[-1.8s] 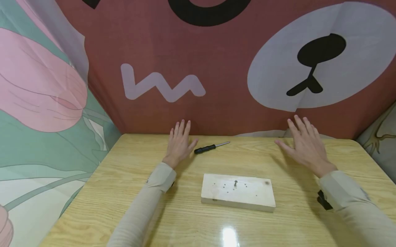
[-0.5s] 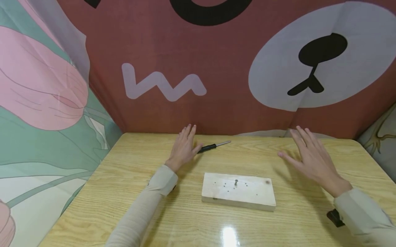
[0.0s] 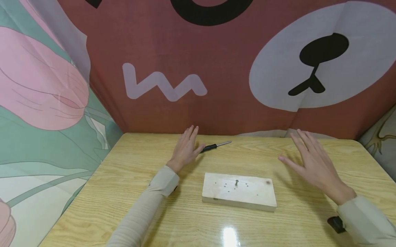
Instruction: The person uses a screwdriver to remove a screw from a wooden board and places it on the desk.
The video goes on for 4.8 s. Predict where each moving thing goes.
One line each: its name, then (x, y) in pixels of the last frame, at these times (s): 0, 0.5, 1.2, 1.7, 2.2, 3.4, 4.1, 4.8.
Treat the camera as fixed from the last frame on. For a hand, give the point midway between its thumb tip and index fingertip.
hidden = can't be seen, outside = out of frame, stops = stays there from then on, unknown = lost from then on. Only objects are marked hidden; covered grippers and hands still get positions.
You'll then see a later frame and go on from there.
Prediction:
left hand: (203, 136) (206, 137) (209, 139) (211, 142) (212, 143) (213, 147) (210, 149) (207, 147)
right hand: (288, 145) (290, 150) (285, 160) (281, 166) (276, 173) (265, 187) (264, 190) (263, 192)

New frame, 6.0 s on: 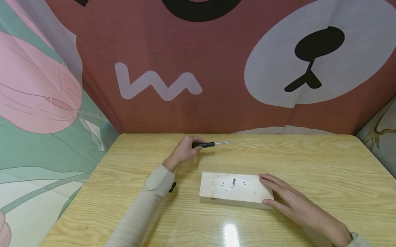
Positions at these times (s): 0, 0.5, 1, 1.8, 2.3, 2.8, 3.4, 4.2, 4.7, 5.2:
black-handled screwdriver: (209, 144) (210, 144) (212, 145) (213, 146) (215, 145) (216, 145) (221, 148) (230, 155) (232, 158) (234, 158)
left hand: (206, 146) (206, 146) (209, 145) (210, 147) (213, 144) (216, 142) (223, 140) (233, 147) (237, 149) (238, 149)

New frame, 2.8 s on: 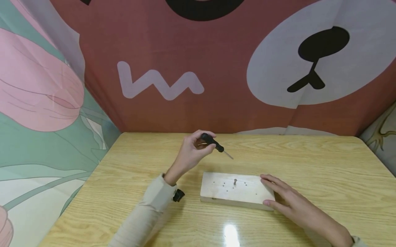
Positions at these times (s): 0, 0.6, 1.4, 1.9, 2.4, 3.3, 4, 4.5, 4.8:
black-handled screwdriver: (217, 145) (223, 148) (231, 155) (234, 158) (235, 159) stops
left hand: (217, 142) (224, 140) (235, 147) (238, 149) (240, 150) (244, 156) stops

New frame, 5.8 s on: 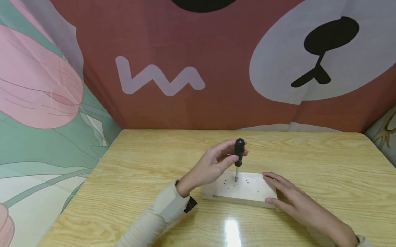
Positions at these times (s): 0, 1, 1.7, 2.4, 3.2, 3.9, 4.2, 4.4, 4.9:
left hand: (245, 151) (245, 156) (243, 151) (243, 150) (246, 156) (243, 157) stops

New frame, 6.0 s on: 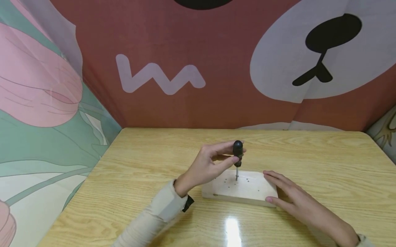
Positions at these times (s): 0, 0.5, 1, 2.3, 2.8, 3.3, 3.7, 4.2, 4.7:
black-handled screwdriver: (238, 158) (237, 158) (237, 158) (236, 157) (229, 152) (222, 149) (216, 147) (212, 147) (210, 148)
left hand: (243, 153) (242, 154) (242, 155) (241, 154) (233, 152) (224, 150) (218, 148) (213, 147) (211, 148)
right hand: (265, 187) (265, 187) (265, 187) (265, 187) (265, 185) (256, 179) (246, 179) (237, 177) (235, 177)

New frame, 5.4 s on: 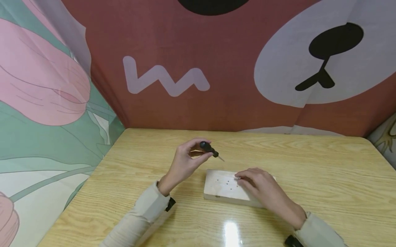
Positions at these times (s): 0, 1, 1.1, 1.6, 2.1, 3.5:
black-handled screwdriver: hidden (209, 149) (209, 149) (207, 148) (202, 146) (192, 147)
small metal screw: (237, 178) (246, 173) (248, 173) (263, 170) (278, 167) (295, 170)
right hand: (238, 180) (247, 174) (250, 174) (265, 170) (280, 168) (297, 171)

